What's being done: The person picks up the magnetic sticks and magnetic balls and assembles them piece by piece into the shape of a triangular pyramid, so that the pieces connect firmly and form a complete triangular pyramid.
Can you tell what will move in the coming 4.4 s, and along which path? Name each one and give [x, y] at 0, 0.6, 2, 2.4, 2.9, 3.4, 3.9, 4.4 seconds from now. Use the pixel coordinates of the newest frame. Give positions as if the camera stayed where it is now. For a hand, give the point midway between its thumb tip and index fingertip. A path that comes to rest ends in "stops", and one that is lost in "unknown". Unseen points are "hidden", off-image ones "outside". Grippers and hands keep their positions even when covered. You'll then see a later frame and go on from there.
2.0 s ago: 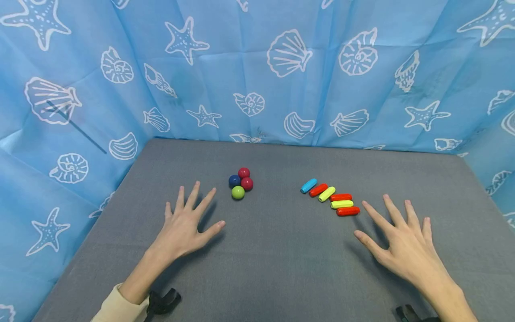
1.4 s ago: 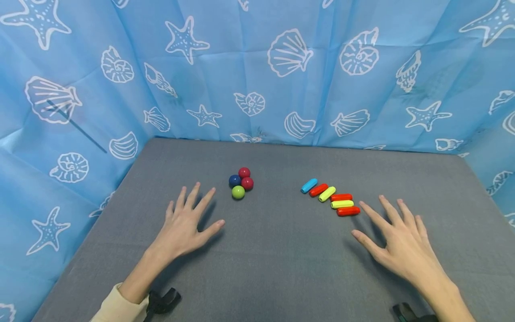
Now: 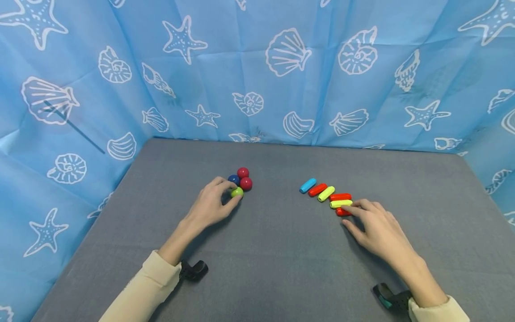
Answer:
green magnetic ball: [237, 193] [237, 203] [241, 221] [249, 229] [250, 231] [249, 231] [234, 228] [222, 223]
red magnetic stick: [345, 211] [340, 224] [302, 228] [285, 229] [271, 229] [265, 229] [251, 225] [239, 219]
left hand: [243, 194] [246, 203] [250, 223] [257, 231] [259, 234] [259, 233] [249, 231] [236, 224]
right hand: [349, 218] [342, 228] [305, 232] [288, 231] [273, 231] [268, 230] [258, 226] [255, 195]

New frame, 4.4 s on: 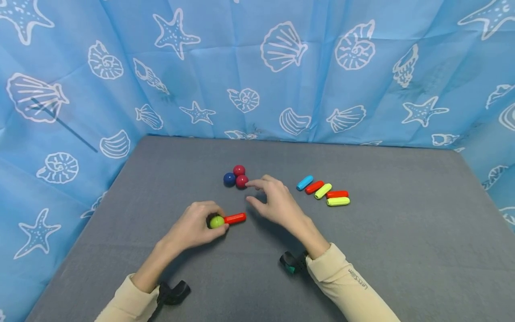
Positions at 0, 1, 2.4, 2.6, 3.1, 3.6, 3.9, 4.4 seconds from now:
green magnetic ball: [217, 223] [214, 222] [219, 223] [220, 224] [220, 224] [221, 224] [222, 226] [225, 242]
dark red magnetic ball: [241, 182] [241, 181] [251, 207] [251, 210] [250, 210] [250, 210] [248, 208] [237, 206]
left hand: [232, 224] [228, 223] [240, 221] [242, 222] [242, 222] [242, 222] [244, 217] [244, 213]
right hand: [251, 194] [242, 183] [253, 209] [252, 212] [251, 212] [251, 212] [257, 210] [299, 198]

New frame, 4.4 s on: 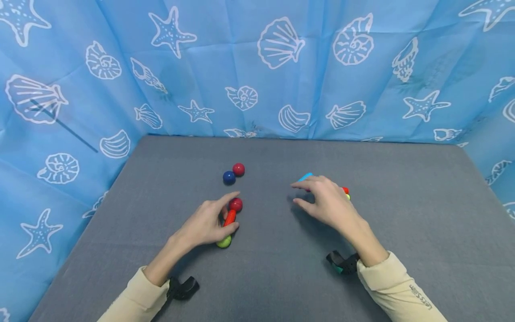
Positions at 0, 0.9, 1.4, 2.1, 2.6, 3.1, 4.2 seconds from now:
green magnetic ball: [224, 241] [239, 247] [241, 249] [262, 255] [273, 255] stops
red magnetic stick: [230, 220] [231, 231] [232, 233] [248, 240] [257, 242] stops
dark red magnetic ball: [236, 205] [224, 214] [223, 216] [234, 226] [242, 229] stops
yellow magnetic stick: [338, 199] [337, 199] [336, 203] [332, 207] [307, 206] [286, 212] [261, 223]
left hand: [244, 211] [231, 214] [234, 216] [244, 229] [251, 233] stops
right hand: [298, 195] [335, 202] [336, 207] [330, 209] [307, 210] [286, 216] [262, 228]

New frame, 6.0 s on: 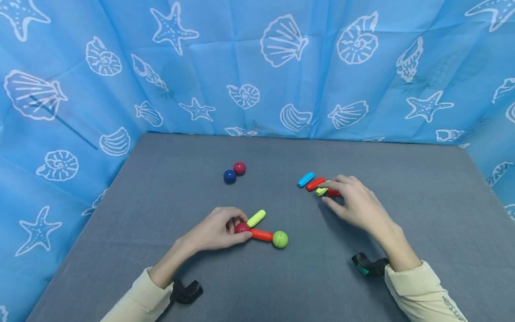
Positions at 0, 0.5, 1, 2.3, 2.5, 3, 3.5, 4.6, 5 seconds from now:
red magnetic stick: [336, 192] [338, 193] [339, 201] [314, 206] [303, 205] [283, 207] [275, 212] [273, 217] [272, 218]
right hand: [326, 195] [339, 196] [338, 204] [313, 208] [302, 208] [284, 210] [276, 213] [273, 223] [273, 223]

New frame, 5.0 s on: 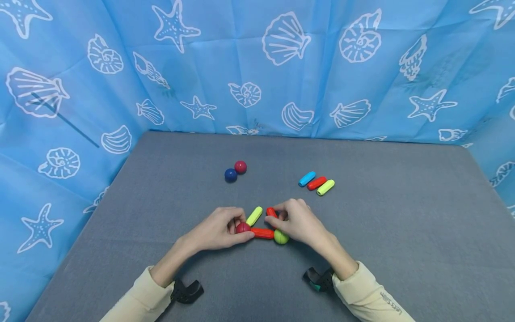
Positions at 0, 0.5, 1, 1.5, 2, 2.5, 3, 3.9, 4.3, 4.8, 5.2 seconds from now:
green magnetic ball: [282, 236] [282, 236] [274, 235] [251, 241] [243, 245] [242, 245] [243, 245] [257, 234] stops
red magnetic stick: [262, 233] [262, 233] [255, 233] [233, 237] [225, 240] [225, 240] [225, 239] [238, 231] stops
dark red magnetic ball: [243, 229] [243, 229] [236, 229] [215, 230] [207, 232] [207, 232] [207, 232] [220, 227] stops
yellow magnetic stick: [254, 216] [254, 216] [247, 216] [229, 219] [222, 221] [222, 221] [222, 222] [231, 213] stops
red magnetic stick: [274, 216] [274, 216] [267, 219] [248, 222] [240, 226] [240, 226] [240, 226] [251, 217] stops
blue magnetic ball: [230, 175] [230, 175] [230, 175] [230, 175] [230, 175] [233, 179] [237, 188] [247, 191] [246, 193] stops
left hand: [253, 233] [253, 233] [246, 233] [225, 234] [217, 236] [217, 236] [218, 236] [230, 231] stops
right hand: [274, 222] [272, 221] [269, 208] [250, 183] [234, 176] [234, 180] [239, 188] [247, 191] [246, 193] [244, 195] [242, 196]

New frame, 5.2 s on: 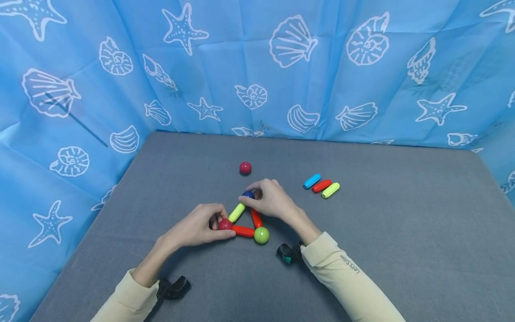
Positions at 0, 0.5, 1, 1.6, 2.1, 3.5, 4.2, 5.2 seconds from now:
yellow magnetic stick: [331, 191] [331, 191] [331, 191] [331, 191] [331, 191] [331, 194] [333, 206] [305, 204]
right hand: [247, 197] [252, 200] [256, 220] [257, 219] [257, 213] [334, 198] [331, 208] [306, 205]

